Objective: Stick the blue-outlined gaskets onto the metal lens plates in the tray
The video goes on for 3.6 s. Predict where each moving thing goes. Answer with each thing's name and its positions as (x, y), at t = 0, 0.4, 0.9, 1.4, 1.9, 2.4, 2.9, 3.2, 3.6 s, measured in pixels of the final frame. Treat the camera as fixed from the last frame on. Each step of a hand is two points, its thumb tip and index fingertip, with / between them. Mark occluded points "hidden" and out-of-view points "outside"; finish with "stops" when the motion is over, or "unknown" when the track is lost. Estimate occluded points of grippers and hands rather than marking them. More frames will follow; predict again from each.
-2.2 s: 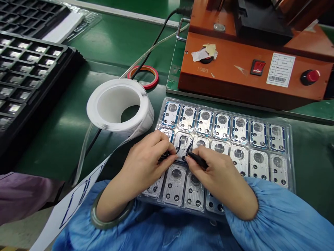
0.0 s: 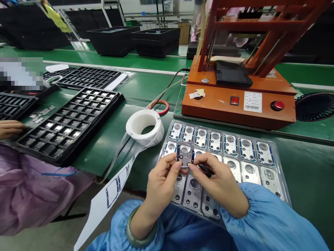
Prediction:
black tweezers: (205, 169) (203, 172) (201, 175) (199, 179) (197, 183) (205, 189) (198, 178) (204, 170) (203, 165)
metal lens plate: (185, 155) (183, 159) (180, 164) (177, 169) (177, 172) (179, 172) (178, 173) (183, 178) (186, 180)
blue-outlined gasket: (185, 158) (183, 162) (180, 167) (178, 172) (178, 175) (180, 175) (179, 175) (183, 181) (187, 183)
left hand: (182, 163)/(181, 156) (177, 164)/(180, 161) (172, 164)/(176, 158) (167, 165)/(172, 160) (167, 164)/(175, 162) (169, 163)/(175, 161) (169, 161)/(176, 163) (176, 164)/(182, 166) (182, 165)/(187, 170)
right hand: (192, 167)/(193, 168) (191, 170)/(192, 172) (189, 175)/(190, 177) (187, 178)/(189, 179) (186, 186)/(189, 187) (193, 182)/(191, 170) (186, 178)/(188, 182) (189, 169)/(189, 173) (191, 165)/(197, 173)

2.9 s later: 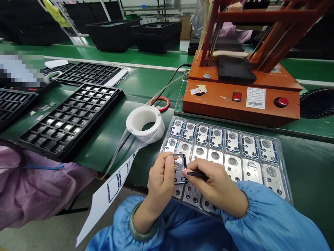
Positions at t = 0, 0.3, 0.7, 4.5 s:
black tweezers: (198, 174) (205, 166) (204, 161) (207, 177)
metal lens plate: (178, 169) (183, 174) (187, 176) (195, 198)
blue-outlined gasket: (180, 172) (183, 177) (187, 180) hidden
left hand: (169, 157)/(176, 159) (176, 161)/(182, 162) (182, 162)/(187, 167) (194, 184)/(193, 187)
right hand: (187, 174)/(188, 178) (189, 165)/(189, 170) (191, 161)/(198, 170) (193, 181)/(199, 188)

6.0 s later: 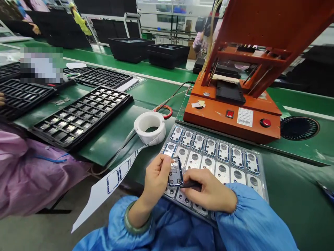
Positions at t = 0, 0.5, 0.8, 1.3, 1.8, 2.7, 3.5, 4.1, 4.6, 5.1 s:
black tweezers: (191, 185) (193, 182) (197, 166) (198, 166) (183, 174) (186, 176) (189, 176) (189, 176) (190, 178) (190, 181)
metal lens plate: (175, 172) (176, 173) (181, 162) (180, 159) stops
blue-outlined gasket: (175, 174) (176, 176) (181, 164) (179, 162) stops
white gasket backing strip: (112, 181) (112, 181) (112, 181) (112, 181) (112, 181) (112, 181) (112, 181) (130, 168) (132, 170) (129, 170)
left hand: (169, 157)/(171, 164) (169, 159)/(172, 165) (171, 157)/(172, 153) (171, 159)/(175, 162) (169, 159)/(174, 163) (168, 159)/(173, 165) (110, 237)/(110, 236) (121, 182)/(112, 176) (110, 187)/(113, 186) (102, 189)/(105, 187)
right hand: (184, 190)/(186, 192) (189, 188)/(189, 189) (186, 166)/(190, 174) (187, 163)/(186, 167) (184, 174)/(177, 170) (184, 176)/(177, 175) (183, 178)/(178, 174) (183, 178)/(178, 175) (184, 180)/(179, 175) (184, 186)/(181, 177)

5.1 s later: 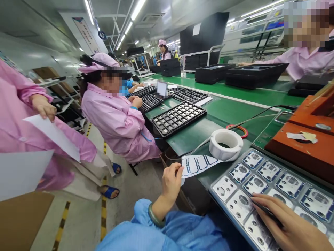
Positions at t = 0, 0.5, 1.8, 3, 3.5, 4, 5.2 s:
black tweezers: (268, 213) (269, 214) (268, 214) hidden hidden outside (310, 234)
blue-outlined gasket: hidden (185, 164) (155, 151) (260, 184) (260, 187) (261, 186) (270, 198)
white gasket backing strip: (198, 165) (198, 163) (189, 168) stops
left hand: (181, 167)/(181, 167) (180, 164)/(182, 162) (160, 158)/(158, 155) (256, 185)/(248, 178) (252, 187)/(251, 181) (252, 187)/(251, 181) (251, 187)/(256, 184)

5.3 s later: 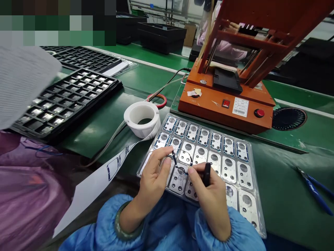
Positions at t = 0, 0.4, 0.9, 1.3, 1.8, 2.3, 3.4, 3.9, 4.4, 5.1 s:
black tweezers: (207, 174) (210, 175) (204, 179) (203, 182) (202, 182) (200, 181) (198, 181) (201, 179) (205, 162) (195, 162)
blue-outlined gasket: (182, 164) (181, 162) (183, 165) (182, 168) (182, 168) (182, 168) (181, 167) (182, 166) (187, 156) (186, 153)
left hand: (168, 159)/(172, 151) (168, 159)/(167, 149) (168, 160)/(174, 158) (171, 162)/(174, 167) (172, 163)/(173, 169) (172, 164)/(173, 169) (173, 165)/(174, 170) (172, 165)/(174, 170) (183, 152)/(183, 154) (181, 153)/(182, 155)
right hand: (189, 168)/(189, 174) (192, 168)/(192, 175) (188, 172)/(188, 179) (186, 175)/(186, 181) (185, 175)/(186, 181) (185, 174)/(184, 180) (184, 175)/(183, 181) (187, 173)/(184, 180) (196, 158)/(193, 159) (192, 158)/(189, 163)

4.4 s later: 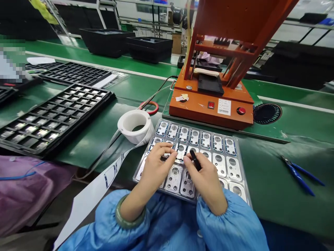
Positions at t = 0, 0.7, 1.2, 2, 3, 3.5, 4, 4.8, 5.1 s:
black tweezers: (195, 160) (187, 162) (189, 161) (188, 163) (190, 164) (186, 165) (189, 163) (195, 169) (194, 170)
right hand: (187, 157)/(185, 159) (184, 158)/(182, 163) (185, 159)/(183, 163) (184, 159)/(182, 163) (184, 162)/(183, 164) (183, 162)/(182, 165) (185, 160)/(182, 162) (188, 163)/(186, 160) (187, 163)/(185, 161)

